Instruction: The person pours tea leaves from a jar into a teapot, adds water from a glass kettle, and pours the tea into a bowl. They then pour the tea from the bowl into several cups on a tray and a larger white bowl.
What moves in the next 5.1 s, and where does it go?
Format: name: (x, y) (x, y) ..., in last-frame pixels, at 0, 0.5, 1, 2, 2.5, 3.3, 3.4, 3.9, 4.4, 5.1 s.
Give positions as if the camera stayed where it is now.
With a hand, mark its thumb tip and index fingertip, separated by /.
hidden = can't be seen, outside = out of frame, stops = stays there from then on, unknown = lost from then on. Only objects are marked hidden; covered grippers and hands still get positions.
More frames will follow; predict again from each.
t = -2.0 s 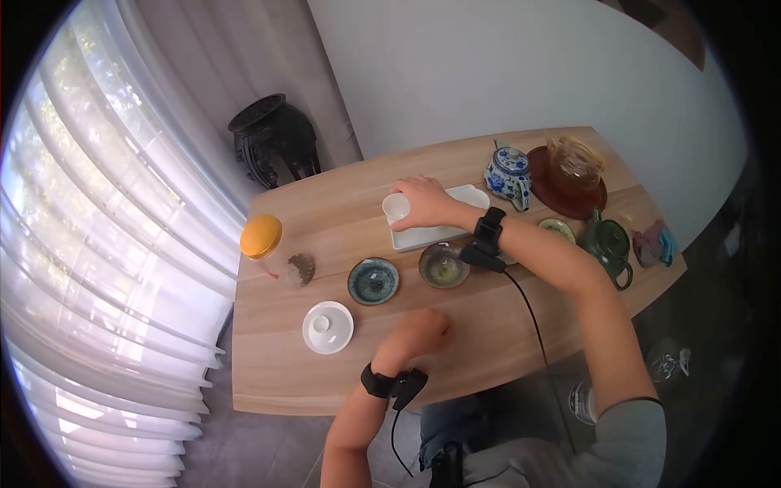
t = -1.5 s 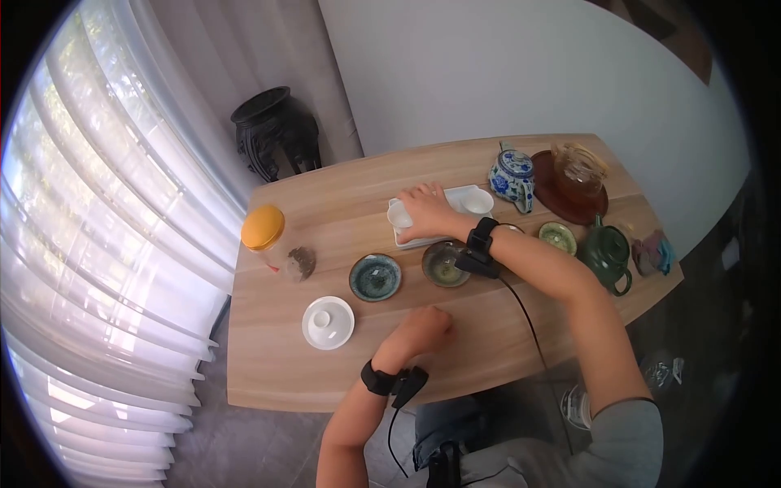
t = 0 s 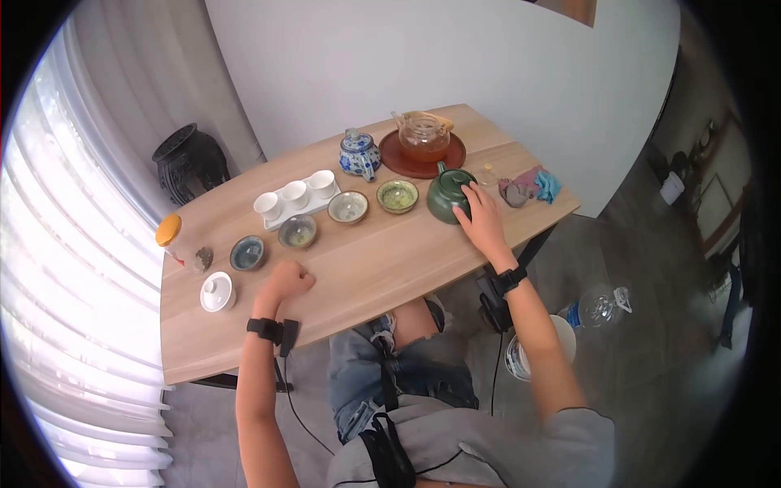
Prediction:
glass kettle lid: (486, 174) (484, 174) (456, 113) (424, 122) stops
green teapot lid: (455, 184) (455, 184) (455, 184) (455, 184) (456, 182) (458, 181) (458, 182) (422, 219) (408, 232) (411, 233)
right hand: (457, 209)/(465, 187) (486, 167)/(496, 157) (458, 104)/(466, 107) (447, 163)/(458, 151) (452, 177)/(465, 171) (450, 177)/(466, 170) (450, 177)/(467, 171) (414, 214)/(425, 201) (391, 218)/(400, 199) (348, 131)/(358, 129)

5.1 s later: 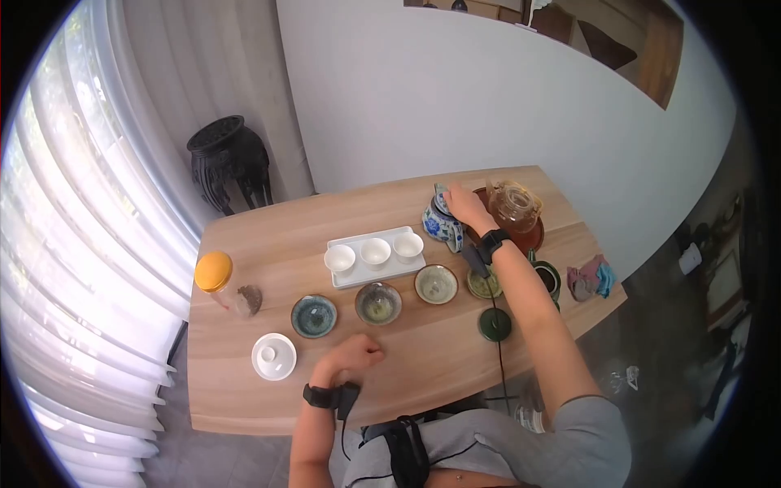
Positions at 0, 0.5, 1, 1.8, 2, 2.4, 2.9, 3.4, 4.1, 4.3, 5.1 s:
blue and white teapot lid: (445, 201) (458, 255) (444, 332) (446, 322) stops
clear tea leaf jar: (233, 290) (233, 290) (233, 290) (233, 291) (231, 288) (320, 318) (351, 355) (343, 340) (369, 312) (407, 297) (439, 270)
gold jar lid: (214, 271) (214, 271) (214, 271) (213, 269) (215, 260) (351, 309) (408, 344) (428, 321) (386, 361) stops
left hand: (379, 355)/(372, 357) (378, 357)/(372, 357) (379, 351)/(372, 354) (242, 297)/(209, 270) (241, 290)/(212, 264) (335, 346)/(308, 290) (383, 380)/(370, 332) (367, 366)/(328, 318) (388, 333)/(375, 288) (423, 325)/(430, 277) (456, 296)/(450, 241)
right hand: (443, 194)/(452, 192) (463, 247)/(468, 243) (443, 334)/(448, 324) (458, 330)/(463, 314) (460, 326)/(465, 310) (403, 334)/(410, 283) (399, 369)/(400, 315) (423, 360)/(423, 299) (428, 341)/(421, 316) (402, 314)/(390, 294) (455, 271)/(454, 270)

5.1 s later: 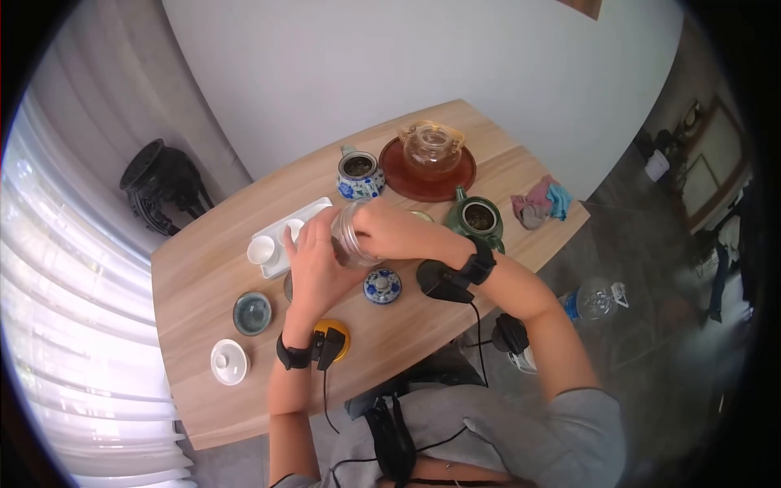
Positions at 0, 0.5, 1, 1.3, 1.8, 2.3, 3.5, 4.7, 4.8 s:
clear tea leaf jar: (342, 239) (271, 225) (217, 233) (203, 241) (178, 254) (192, 255) (228, 253) (220, 285) (189, 296)
gold jar lid: (331, 339) (331, 339) (331, 339) (331, 339) (331, 339) (331, 339) (295, 277) (215, 249) (177, 256)
left hand: (365, 263)/(336, 208) (290, 249)/(244, 209) (240, 252)/(193, 225) (231, 257)/(181, 234) (215, 267)/(164, 246) (226, 265)/(179, 242) (257, 279)/(213, 235) (260, 286)/(206, 244) (227, 287)/(178, 250)
right hand: (349, 239)/(352, 237) (478, 207)/(484, 214) (479, 210)/(489, 217) (412, 160)/(420, 170) (354, 148)/(360, 156) (342, 206)/(351, 204) (307, 314)/(286, 255) (266, 313)/(252, 225) (285, 312)/(270, 229)

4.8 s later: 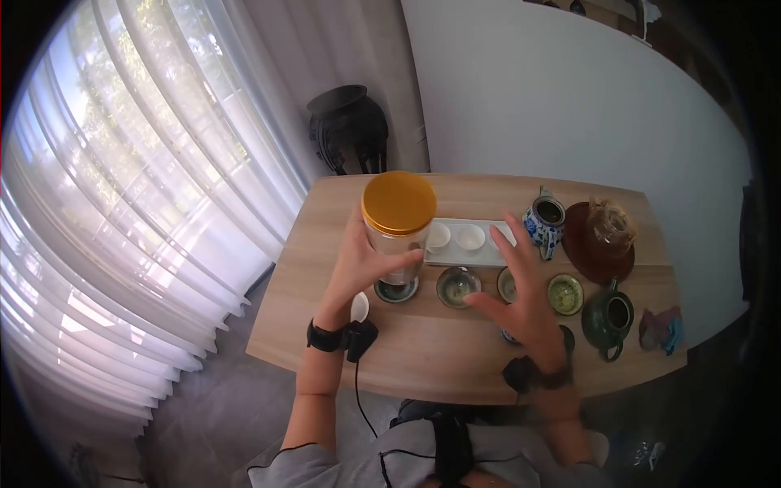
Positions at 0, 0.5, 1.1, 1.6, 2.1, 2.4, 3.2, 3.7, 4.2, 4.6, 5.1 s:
glass kettle lid: (614, 220) (614, 220) (614, 220) (614, 220) (624, 217) (674, 224) (677, 331) (673, 333) hidden hidden hidden
clear tea leaf jar: (397, 242) (325, 230) (338, 233) stops
gold jar lid: (399, 201) (311, 206) (317, 211) stops
glass kettle with bamboo handle: (609, 228) (609, 228) (609, 228) (610, 233) (620, 233) (668, 241) (672, 344) (669, 348) (674, 352) (682, 352) (685, 352)
left hand: (421, 252)/(388, 195) (333, 236)/(309, 209) (317, 254)/(292, 235) (304, 248)/(291, 224) (440, 213)/(446, 173) (625, 241)/(643, 195) (662, 374)/(676, 343) (656, 380)/(669, 350) (657, 381)/(671, 352) (663, 382)/(679, 349) (666, 383)/(682, 349)
right hand: (469, 303)/(498, 230) (601, 325)/(617, 297) (633, 227)/(641, 219) (634, 213)/(636, 222) (639, 204)/(640, 213) (692, 210)/(694, 221) (694, 324)/(695, 331) (688, 324)/(689, 330) (690, 322)/(691, 328) (697, 321)/(700, 327) (700, 321)/(703, 325)

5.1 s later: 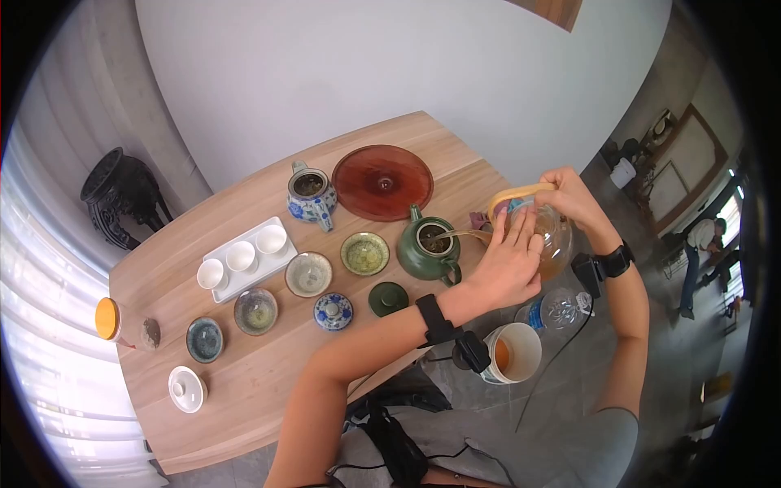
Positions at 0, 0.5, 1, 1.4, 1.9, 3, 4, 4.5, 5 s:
glass kettle lid: hidden hidden hidden hidden hidden (507, 225) (388, 142) (361, 147) hidden
glass kettle with bamboo handle: (537, 240) (531, 242) (523, 243) (521, 242) (527, 241) (508, 241) (386, 161) (370, 160) (375, 154)
left hand: (535, 275)/(532, 237) (525, 274)/(520, 243) (517, 274)/(512, 249) (515, 274)/(508, 249) (523, 273)/(515, 248) (516, 277)/(511, 252) (401, 172)/(388, 152) (368, 168)/(352, 151) (368, 162)/(350, 146)
right hand: (539, 200)/(546, 202) (525, 200)/(531, 205) (512, 201)/(519, 205) (509, 203)/(518, 205) (516, 199)/(523, 203) (523, 212)/(531, 216) (385, 111)/(405, 115) (330, 120)/(358, 121) (328, 123)/(348, 122)

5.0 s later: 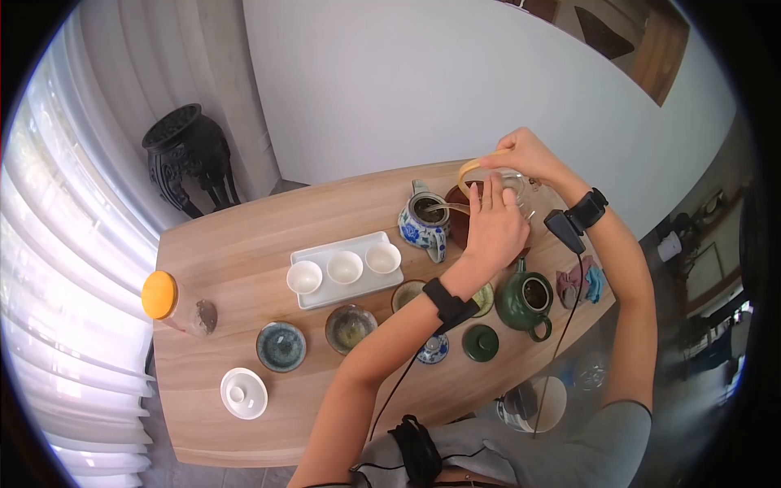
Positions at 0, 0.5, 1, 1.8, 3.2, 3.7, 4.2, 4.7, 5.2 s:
green teapot lid: (480, 343) (480, 343) (480, 343) (480, 343) (480, 343) (483, 343) (498, 338) (538, 291) (536, 303)
left hand: (517, 215)/(503, 194) (530, 216)/(515, 193) (535, 212)/(518, 186) (508, 212)/(498, 190) (299, 320)/(294, 316) (309, 339)/(304, 338) stops
right hand: (485, 162)/(502, 167) (498, 162)/(518, 166) (499, 157)/(518, 162) (494, 173)/(510, 182) (564, 211)/(551, 208) (495, 350)/(505, 331) (499, 343)/(513, 330) (537, 291)/(549, 282) (469, 343)/(479, 319)

